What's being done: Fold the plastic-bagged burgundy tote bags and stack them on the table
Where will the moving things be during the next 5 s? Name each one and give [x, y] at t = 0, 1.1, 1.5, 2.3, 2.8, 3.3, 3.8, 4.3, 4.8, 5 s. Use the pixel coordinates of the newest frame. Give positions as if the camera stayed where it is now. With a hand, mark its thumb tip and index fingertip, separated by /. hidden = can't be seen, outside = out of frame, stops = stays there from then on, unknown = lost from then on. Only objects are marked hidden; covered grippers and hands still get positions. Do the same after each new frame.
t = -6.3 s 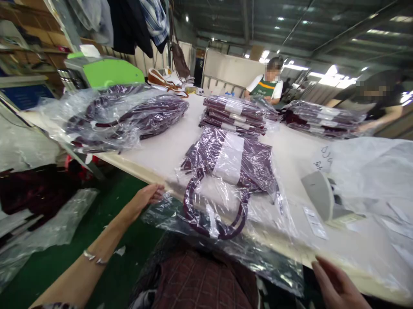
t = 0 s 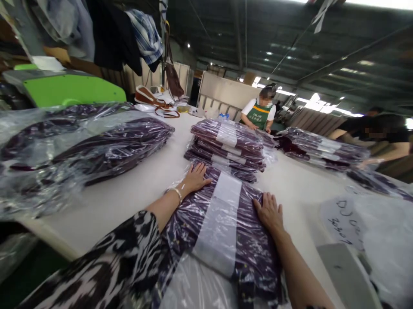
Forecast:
burgundy tote bag in clear plastic: [218, 232] [221, 240] [223, 265] [219, 252] [219, 247] [218, 249] [210, 237] [209, 238] [218, 247] [218, 248]
left hand: [212, 178]/[208, 167] outside [136, 296]/[158, 255] [164, 230]/[157, 235] [172, 222]/[167, 217] [204, 239]/[201, 235] stops
right hand: [257, 200]/[267, 194] outside/[145, 308] outside/[147, 257] [214, 261]/[215, 247] [218, 248]/[217, 242] [269, 264]/[267, 255] outside outside unknown

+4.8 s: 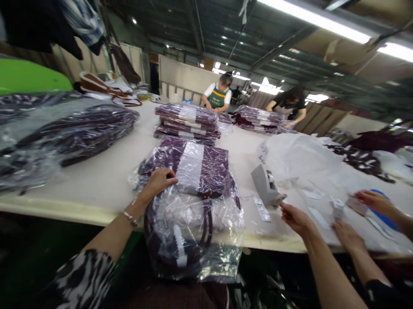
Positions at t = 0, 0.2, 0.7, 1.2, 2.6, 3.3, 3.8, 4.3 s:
burgundy tote bag in clear plastic: [190, 193] [188, 194] [186, 189] [188, 191] [188, 190] [174, 199] [170, 196] [171, 191]
left hand: [175, 180]/[172, 179] [174, 180]/[172, 179] [175, 180]/[173, 179] [175, 181]/[173, 179] [159, 228]/[161, 233] [153, 248]/[157, 237] [166, 259]/[168, 230] [166, 222]/[164, 212]

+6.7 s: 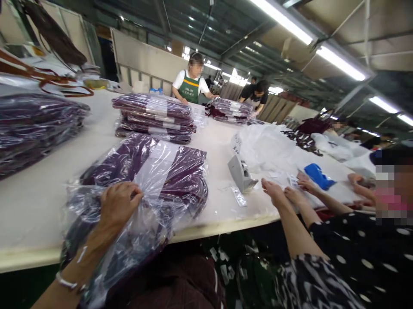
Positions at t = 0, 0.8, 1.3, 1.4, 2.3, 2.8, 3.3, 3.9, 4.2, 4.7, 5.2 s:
left hand: [139, 193]/[139, 195] [137, 192]/[137, 195] [135, 196]/[138, 195] [135, 196]/[138, 195] [137, 193]/[136, 194] [138, 193]/[135, 193] [135, 195]/[136, 193] [131, 196]/[133, 195] [115, 194]/[119, 190] [133, 206]/[134, 200] [130, 206]/[131, 201]
right hand: [261, 178]/[261, 183] [254, 194]/[258, 197] [129, 233]/[140, 231] [131, 217]/[137, 215] [245, 169]/[246, 172] [256, 173]/[257, 176] [243, 197]/[249, 198] [137, 200]/[140, 198] [137, 202]/[140, 193] [138, 194]/[143, 187] [134, 200]/[130, 193]

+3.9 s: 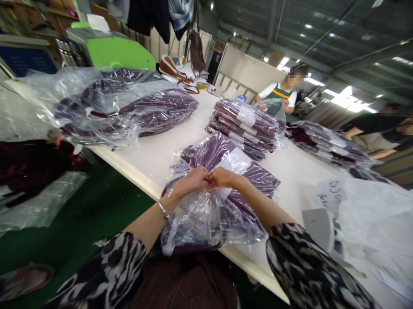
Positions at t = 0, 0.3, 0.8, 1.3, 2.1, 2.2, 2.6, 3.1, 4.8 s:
burgundy tote bag in clear plastic: [218, 187] [218, 187] [219, 188] [219, 189] [220, 188] [219, 188] [219, 189] [219, 190] [227, 179]
left hand: [206, 183]/[207, 183] [202, 177]/[205, 176] [206, 193]/[207, 189] [204, 192]/[205, 188] [202, 193]/[210, 190] [201, 194]/[210, 191] [204, 192]/[208, 191] [205, 192]/[209, 191] unknown
right hand: [210, 190]/[212, 190] [207, 191]/[212, 185] [210, 185]/[215, 182] [213, 191]/[209, 182] [212, 196]/[209, 183] [212, 196]/[209, 182] [212, 199]/[205, 183] [236, 184]/[222, 179] [262, 224]/[254, 213]

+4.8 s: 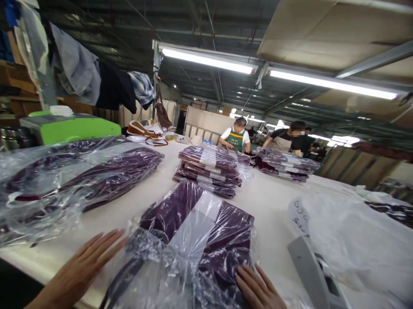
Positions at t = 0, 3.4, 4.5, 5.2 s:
burgundy tote bag in clear plastic: [192, 240] [209, 159] stops
burgundy tote bag in clear plastic: [87, 172] [104, 175] [192, 248] [191, 258]
right hand: [249, 294]/[236, 279] [222, 214]/[212, 217] [235, 227]/[241, 222] outside/[236, 283]

